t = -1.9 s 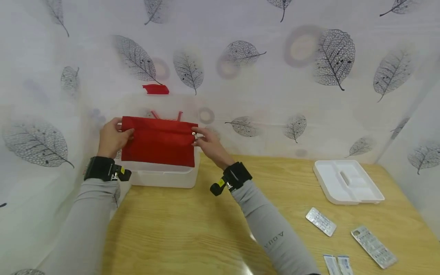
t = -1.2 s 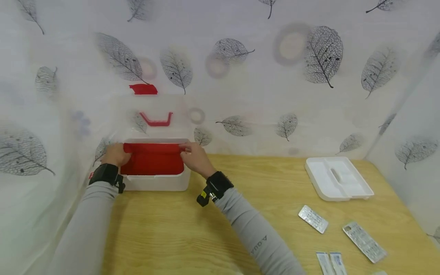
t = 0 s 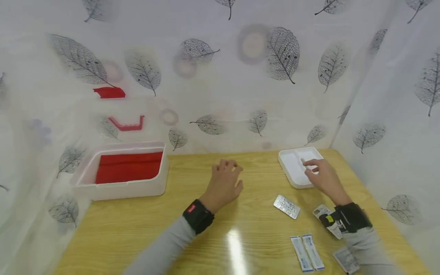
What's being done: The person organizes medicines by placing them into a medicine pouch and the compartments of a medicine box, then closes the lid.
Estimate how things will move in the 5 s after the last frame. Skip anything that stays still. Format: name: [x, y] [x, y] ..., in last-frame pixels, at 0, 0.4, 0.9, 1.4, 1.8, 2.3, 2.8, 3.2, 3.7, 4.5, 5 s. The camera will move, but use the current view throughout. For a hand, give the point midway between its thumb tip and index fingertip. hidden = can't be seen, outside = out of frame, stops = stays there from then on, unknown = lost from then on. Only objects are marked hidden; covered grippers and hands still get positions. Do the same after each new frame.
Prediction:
white compartment tray: [302, 166] [302, 166] [294, 166] [243, 183] [226, 215] [226, 221] stops
small silver blister pack: [287, 206] [287, 206] [287, 206] [287, 206] [287, 206] [287, 206] [282, 203] [272, 199] [237, 193] [232, 200] [235, 200]
left hand: [241, 176] [290, 182] [282, 186] [225, 208] [197, 246] [201, 238] [200, 205] [197, 203] stops
right hand: [305, 167] [333, 166] [320, 166] [268, 183] [253, 223] [255, 216] [284, 206] [271, 202] [234, 193] [229, 201] [239, 203]

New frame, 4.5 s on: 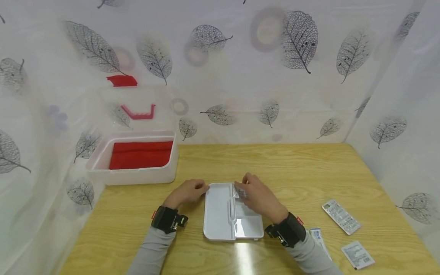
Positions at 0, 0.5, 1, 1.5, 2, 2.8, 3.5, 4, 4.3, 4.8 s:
large silver blister pack: [341, 217] [341, 217] [340, 214] [340, 212] [318, 208] [230, 200] [215, 216] stops
right hand: [238, 193] [248, 195] [308, 201] [337, 212] [309, 203] [225, 198] [210, 204] [223, 207] [260, 221] [304, 240]

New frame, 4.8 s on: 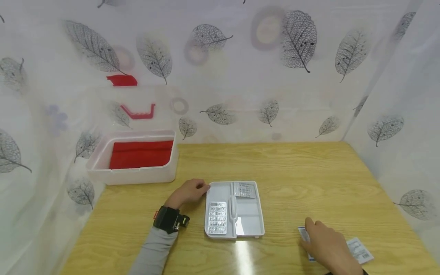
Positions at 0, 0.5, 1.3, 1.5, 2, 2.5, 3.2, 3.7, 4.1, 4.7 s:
narrow white and blue sachet: [305, 239] [303, 234] [258, 200] [249, 196] [242, 203] [243, 207] stops
narrow white and blue sachet: [319, 238] [319, 238] [319, 238] [319, 238] [319, 238] [319, 238] [315, 236] [313, 234] [286, 221] [244, 202]
right hand: [304, 238] [307, 237] [261, 205] [255, 204] [249, 210] [248, 216] unknown

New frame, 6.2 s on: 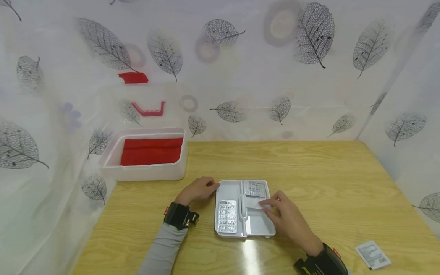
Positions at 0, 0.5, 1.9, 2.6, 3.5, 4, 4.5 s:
square white medicine sachet: [373, 255] [373, 255] [381, 254] [305, 228] [262, 222] stops
right hand: [262, 208] [264, 206] [376, 258] [300, 230] [261, 224] [260, 230] [267, 215]

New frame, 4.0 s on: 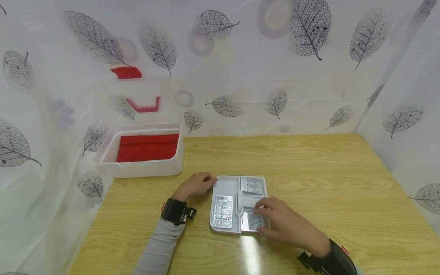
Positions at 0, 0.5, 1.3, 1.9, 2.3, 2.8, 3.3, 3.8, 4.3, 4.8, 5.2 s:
white compartment tray: [239, 204] [239, 204] [239, 204] [228, 198] [208, 183] [145, 139] [125, 137] [124, 139] [124, 140] stops
small silver blister pack: [252, 186] [252, 186] [252, 186] [239, 178] [221, 163] [163, 124] [140, 124] [139, 124] [140, 126] [140, 127] [141, 130]
large silver blister pack: [223, 212] [223, 212] [223, 212] [213, 207] [190, 194] [127, 148] [108, 145] [108, 146] [108, 148] [107, 147] [110, 151]
narrow white and blue sachet: [250, 202] [250, 202] [250, 202] [240, 195] [221, 181] [157, 138] [134, 134] [133, 135] [134, 137] stops
square white medicine sachet: [255, 218] [256, 218] [256, 218] [245, 212] [225, 199] [160, 154] [137, 147] [136, 148] [136, 150] stops
left hand: [214, 184] [214, 184] [214, 184] [201, 202] [178, 187] [115, 142] [97, 137] [95, 138] [96, 140] [95, 140] [97, 144]
right hand: [256, 224] [263, 210] [266, 199] [254, 194] [235, 180] [172, 143] [149, 141] [148, 143] [145, 147] [144, 146] [145, 150]

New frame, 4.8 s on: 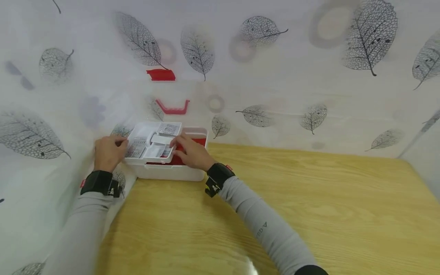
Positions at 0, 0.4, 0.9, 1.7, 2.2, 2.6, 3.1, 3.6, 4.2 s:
red fabric medicine pouch: [177, 159] [177, 159] [177, 159] [216, 165] [247, 189] [266, 204] [279, 209] [305, 223] [307, 226]
white compartment tray: [153, 142] [154, 145] [156, 145] [180, 156] [206, 179] [221, 193] [236, 193] [257, 206] [257, 209]
white medicine box with clear lid: [168, 157] [168, 157] [168, 157] [195, 168] [226, 190] [244, 204] [259, 206] [284, 218] [282, 216]
small silver blister pack: [169, 130] [170, 133] [170, 134] [195, 144] [223, 163] [239, 174] [254, 176] [275, 187] [275, 189]
large silver blister pack: [135, 147] [137, 151] [139, 151] [164, 163] [188, 188] [202, 202] [217, 199] [236, 214] [236, 218]
narrow white and blue sachet: [162, 140] [163, 143] [164, 144] [190, 156] [220, 178] [236, 191] [250, 193] [273, 207] [274, 210]
square white medicine sachet: [161, 152] [161, 155] [162, 155] [190, 168] [220, 195] [236, 211] [251, 213] [275, 229] [277, 233]
left hand: [124, 139] [126, 143] [128, 142] [151, 154] [174, 176] [188, 188] [205, 188] [224, 200] [233, 172]
right hand: [172, 150] [173, 154] [180, 144] [233, 149] [266, 169] [286, 184] [303, 193] [328, 202] [327, 182]

